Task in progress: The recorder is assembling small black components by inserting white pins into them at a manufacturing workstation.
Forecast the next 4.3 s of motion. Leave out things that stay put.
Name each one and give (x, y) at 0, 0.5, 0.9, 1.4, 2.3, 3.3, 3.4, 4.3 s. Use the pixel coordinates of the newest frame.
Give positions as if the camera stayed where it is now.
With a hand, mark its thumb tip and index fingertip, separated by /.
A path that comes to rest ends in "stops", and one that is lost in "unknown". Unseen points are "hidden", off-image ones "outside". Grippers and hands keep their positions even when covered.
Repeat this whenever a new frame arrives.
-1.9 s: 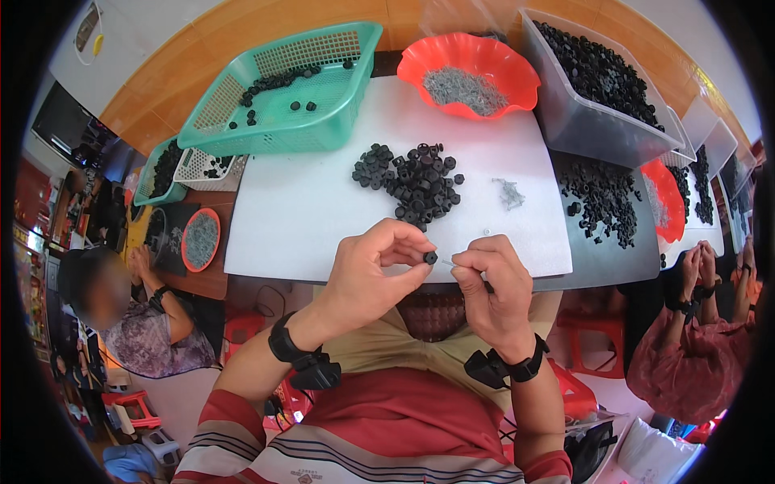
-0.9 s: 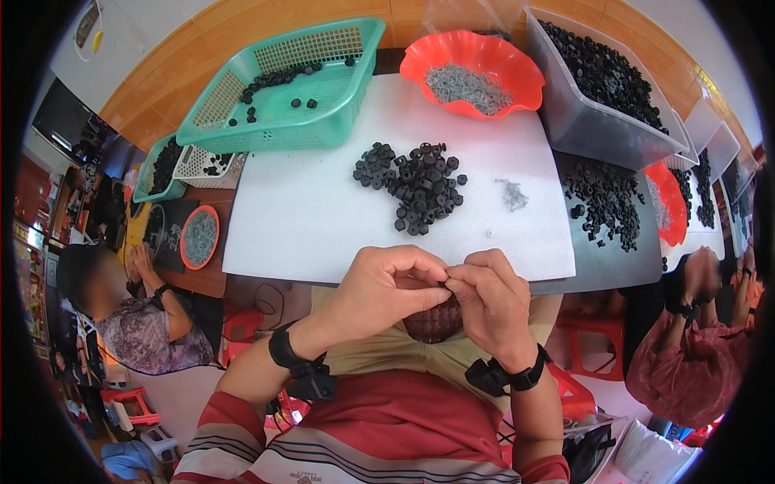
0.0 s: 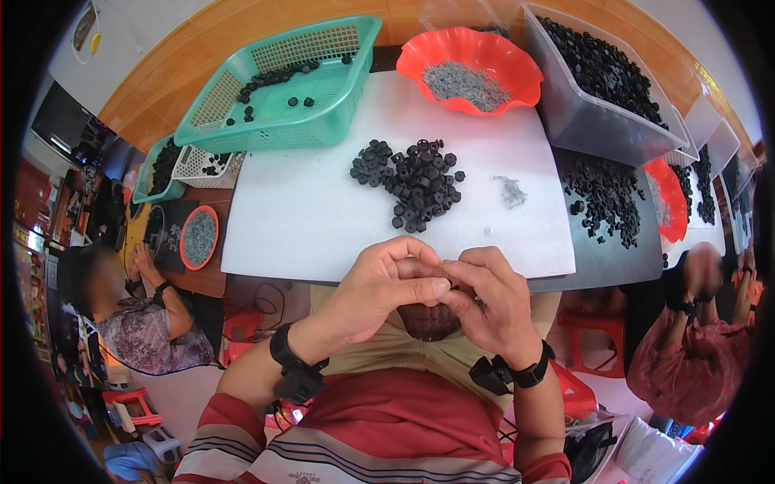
small black plastic hub: (449, 284) (446, 270) (447, 271) (467, 260) (476, 255) (480, 251) (480, 251) (467, 261)
round black plastic cap: hidden hidden hidden hidden hidden (407, 231) (409, 233) (440, 263)
left hand: (440, 282)/(439, 266) (429, 267)/(441, 254) (429, 267)/(436, 255) (423, 258)/(418, 237) (415, 218)/(418, 195) (407, 245)/(405, 221) (409, 246)/(406, 223) (424, 264)/(434, 250)
right hand: (443, 293)/(446, 264) (442, 279)/(454, 264) (443, 279)/(452, 259) (460, 264)/(471, 247) (469, 261)/(480, 244) (474, 259)/(483, 245) (474, 259)/(483, 244) (459, 267)/(471, 248)

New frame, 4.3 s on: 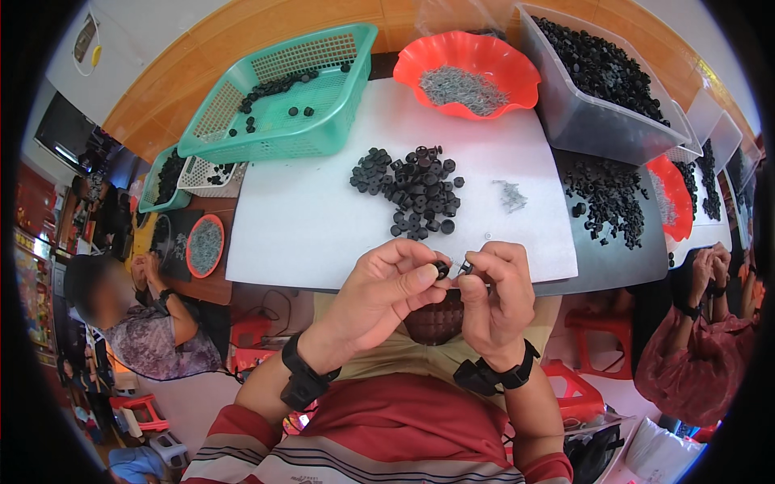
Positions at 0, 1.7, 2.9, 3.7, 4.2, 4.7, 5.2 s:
small black plastic hub: (466, 267) (450, 275) hidden hidden hidden hidden hidden
round black plastic cap: (440, 270) (444, 272) (454, 288) (428, 289) (318, 171) hidden hidden
left hand: (424, 271)/(433, 256) (426, 275)/(439, 266) (443, 296)/(452, 281) (430, 297)/(433, 277) (323, 185)/(310, 163) (368, 208)/(363, 186) (392, 224)/(386, 207)
right hand: (458, 274)/(470, 254) (448, 280)/(457, 262) (448, 293)/(462, 286) (495, 245)/(495, 229) (501, 247)/(505, 235) (502, 238)/(506, 226) (511, 233)/(513, 222)

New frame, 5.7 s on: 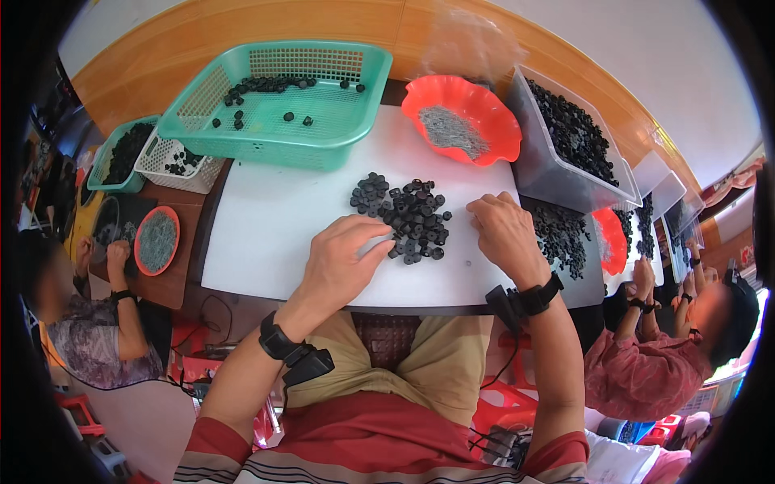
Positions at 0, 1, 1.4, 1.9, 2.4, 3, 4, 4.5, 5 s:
thin silvery-white pin: hidden (473, 256) (475, 276) (473, 269) (470, 270) (474, 273) stops
round black plastic cap: hidden hidden hidden hidden hidden hidden (403, 250) (377, 258) (378, 258)
left hand: (387, 245)/(385, 229) (433, 266)/(437, 253) (427, 265)/(430, 259) (430, 274)/(436, 266) (422, 262)/(430, 248) (419, 255)/(426, 244) (399, 263)/(397, 241) (371, 268)/(372, 245) (396, 270)/(401, 255)
right hand: (485, 222)/(475, 212) (476, 265)/(479, 257) (476, 282)/(480, 275) (473, 280)/(477, 272) (471, 280)/(474, 272) (473, 281)/(477, 275) stops

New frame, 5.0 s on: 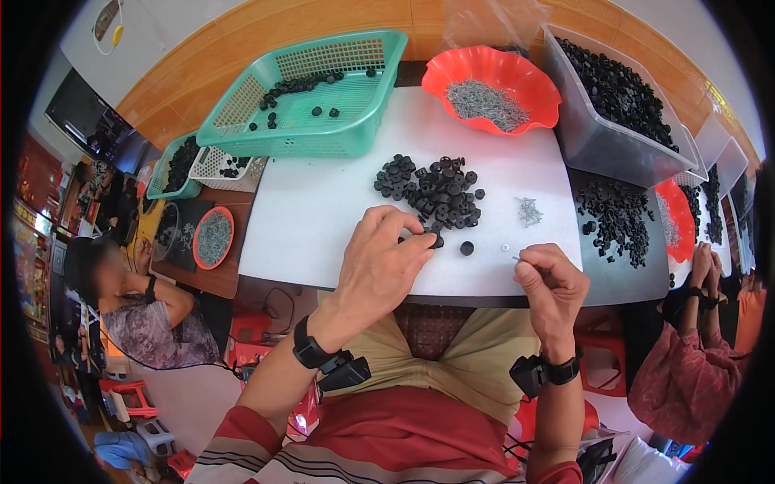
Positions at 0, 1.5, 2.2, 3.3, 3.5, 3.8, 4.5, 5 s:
thin silvery-white pin: (516, 257) (479, 282) (477, 289) hidden hidden hidden hidden (494, 287)
small black plastic hub: hidden (467, 283) (468, 287) (473, 310) (475, 311) (481, 305) (480, 301) (501, 293)
left hand: (426, 256)/(430, 240) (463, 293)/(457, 265) (464, 297)/(466, 267) (467, 316)/(455, 289) (468, 317)/(465, 292) (466, 306)/(473, 284) (462, 296)/(471, 286) (414, 274)/(403, 253)
right hand: (517, 268)/(519, 259) (479, 294)/(482, 282) (477, 300)/(478, 290) (472, 322)/(472, 297) (469, 324)/(470, 296) (467, 317)/(479, 291) (473, 306)/(488, 295) (493, 298)/(507, 287)

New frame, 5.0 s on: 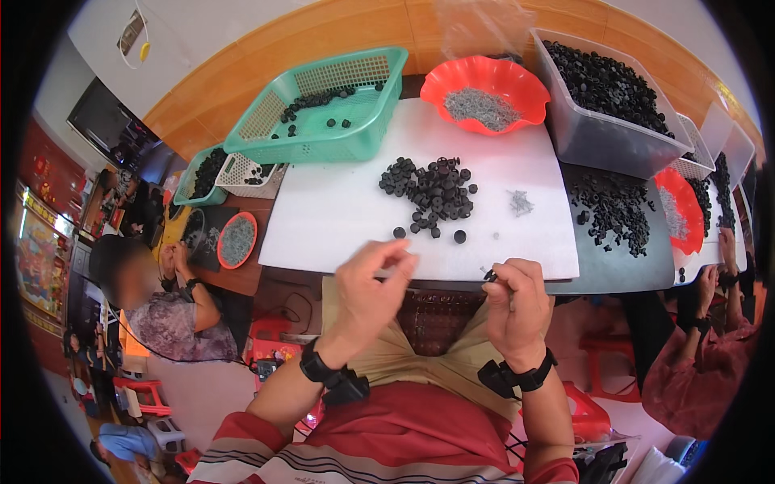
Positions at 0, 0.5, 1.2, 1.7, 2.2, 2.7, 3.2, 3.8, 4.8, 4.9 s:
thin silvery-white pin: (483, 270) (498, 275) (495, 277) (467, 270) (447, 274) hidden hidden hidden hidden hidden
round black plastic cap: (400, 232) (403, 238) (421, 251) (421, 254) (428, 265) (432, 271) (438, 278) (450, 280) (455, 292) (455, 292)
small black plastic hub: (490, 276) (507, 280) (502, 281) (477, 274) (456, 276) (439, 276) (445, 282) (457, 285) hidden hidden
left hand: (412, 261)/(403, 242) (397, 246)/(394, 234) (416, 260)/(424, 246) (413, 260)/(423, 246) (412, 263)/(431, 250) (412, 270)/(435, 257) (424, 278)/(441, 263) (433, 283)/(449, 270) (446, 294)/(458, 286) (446, 296)/(458, 288)
right hand: (484, 281)/(495, 269) (501, 285)/(510, 273) (499, 286)/(505, 273) (476, 279)/(479, 267) (453, 282)/(461, 267) (438, 284)/(446, 267) (441, 289)/(448, 275) (452, 291)/(458, 273) (463, 298)/(460, 286) (462, 299)/(460, 287)

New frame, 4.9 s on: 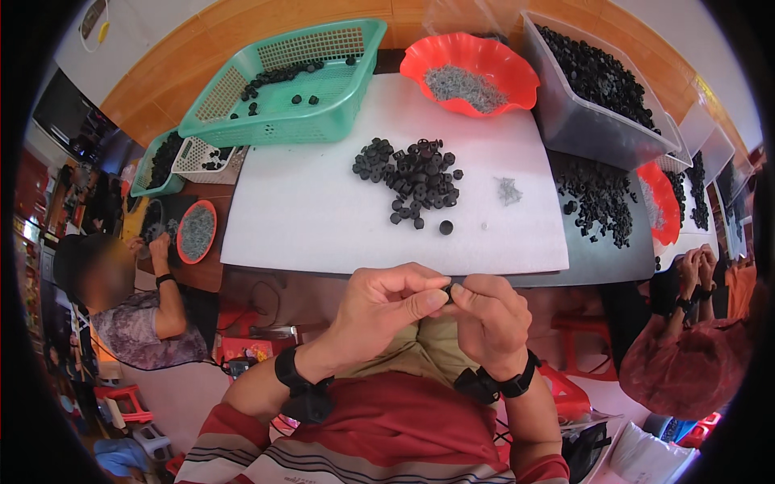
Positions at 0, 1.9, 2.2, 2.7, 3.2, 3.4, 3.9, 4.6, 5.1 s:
round black plastic cap: (449, 292) (312, 95) hidden hidden hidden hidden hidden hidden hidden
left hand: (439, 295)/(449, 284) (314, 104)/(308, 94) (285, 121)/(279, 105) (357, 213)/(354, 195) (402, 227)/(400, 209) (399, 225)/(399, 213) (399, 232)/(406, 219) (402, 238)/(408, 223) (393, 234)/(402, 219)
right hand: (453, 296)/(455, 286) (463, 310)/(468, 293) (470, 305)/(476, 288) (495, 288)/(498, 274) (471, 299)/(471, 286) (475, 291)/(478, 278) (522, 214)/(516, 199) (522, 212)/(519, 199) (525, 222)/(526, 213)

